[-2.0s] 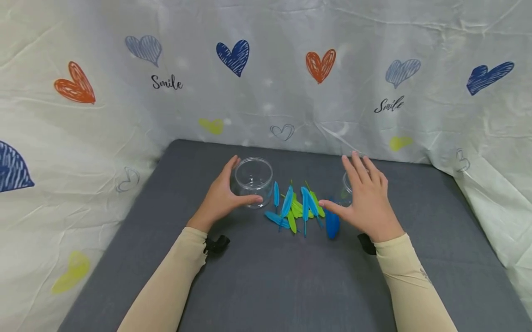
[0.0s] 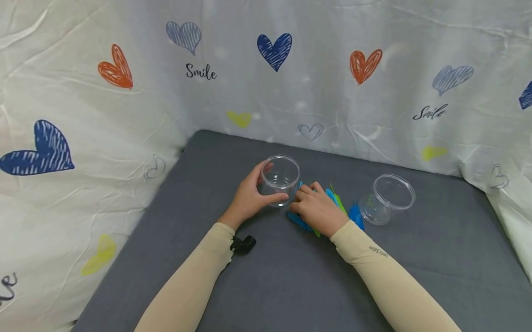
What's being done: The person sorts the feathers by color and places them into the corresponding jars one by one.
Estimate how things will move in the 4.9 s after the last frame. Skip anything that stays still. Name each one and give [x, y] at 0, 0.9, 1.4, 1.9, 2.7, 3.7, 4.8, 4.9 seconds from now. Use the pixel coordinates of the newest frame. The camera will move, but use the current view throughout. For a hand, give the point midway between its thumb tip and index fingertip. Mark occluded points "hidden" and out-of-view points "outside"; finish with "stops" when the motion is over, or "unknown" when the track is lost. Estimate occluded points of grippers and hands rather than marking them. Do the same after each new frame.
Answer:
small light blue feather: [300, 185] hidden hidden [326, 182] [297, 181] hidden [287, 197] [287, 197]
right hand: [277, 209] [277, 210] [288, 193] [294, 175] [268, 156] [263, 177] [290, 227] [289, 229]

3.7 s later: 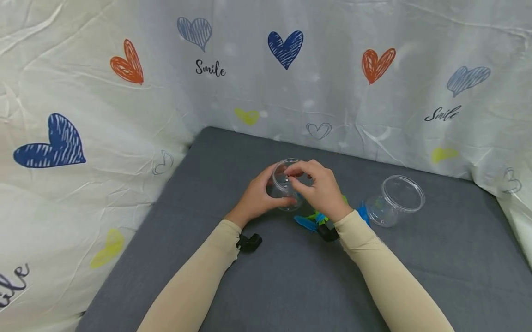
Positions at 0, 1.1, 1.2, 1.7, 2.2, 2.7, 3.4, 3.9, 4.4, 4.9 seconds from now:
light blue feather: [320, 218] [320, 218] [320, 218] [337, 200] [340, 197] [343, 195] hidden hidden [291, 184] [288, 186]
right hand: [271, 176] [296, 226] [295, 228] [294, 227] [296, 214] [301, 192] [278, 155] [267, 167] [268, 173] [269, 176]

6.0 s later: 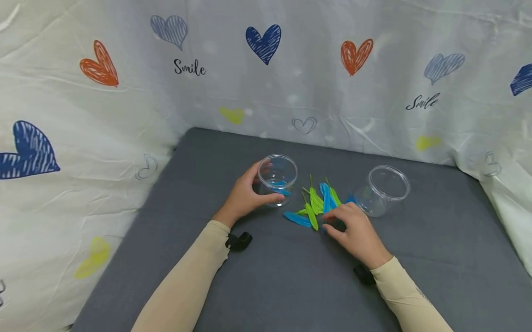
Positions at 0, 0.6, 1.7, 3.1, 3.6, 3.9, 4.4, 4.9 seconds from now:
broad light blue feather: [298, 219] [298, 219] [298, 221] [280, 170] [275, 170] [273, 171] [274, 176] [280, 183]
right hand: [305, 222] [300, 228] [304, 230] [284, 173] [276, 173] [272, 174] [268, 174] [280, 176]

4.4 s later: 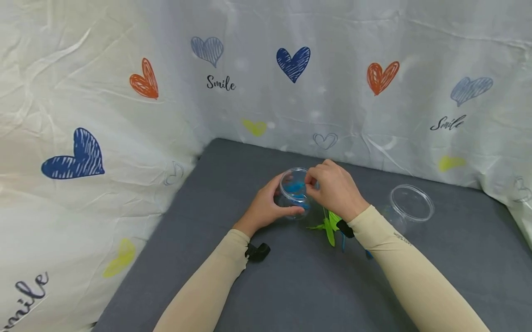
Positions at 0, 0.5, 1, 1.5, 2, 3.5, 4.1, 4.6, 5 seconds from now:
long light blue feather: [352, 216] [352, 216] [352, 216] [352, 216] [350, 210] [357, 207] [358, 205] [334, 192] [318, 184]
right hand: [291, 185] [303, 188] [327, 220] [327, 239] [323, 239] [322, 235] [324, 204] [309, 179] [293, 164]

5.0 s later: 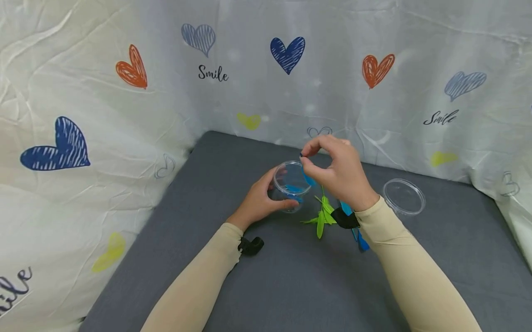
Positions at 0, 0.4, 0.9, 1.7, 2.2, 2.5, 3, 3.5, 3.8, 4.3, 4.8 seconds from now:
long light blue feather: [310, 179] [297, 176] [295, 184] [293, 187] [290, 182] stops
right hand: [286, 158] [273, 157] [273, 167] [274, 172] [284, 171] [313, 180] [333, 210] [340, 228] [338, 233] [339, 234] [342, 238]

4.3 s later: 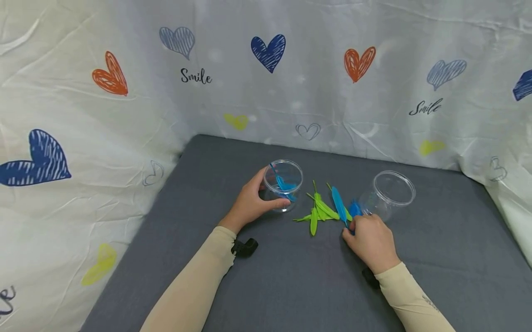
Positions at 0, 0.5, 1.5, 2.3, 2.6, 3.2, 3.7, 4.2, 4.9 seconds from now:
slender light blue feather: [339, 205] [339, 204] [337, 201] [312, 178] [308, 171] [295, 174] [291, 172] [288, 175] [287, 183]
right hand: [331, 230] [334, 234] [339, 223] [323, 191] [312, 178] [297, 176] [291, 173] [284, 175] [282, 177]

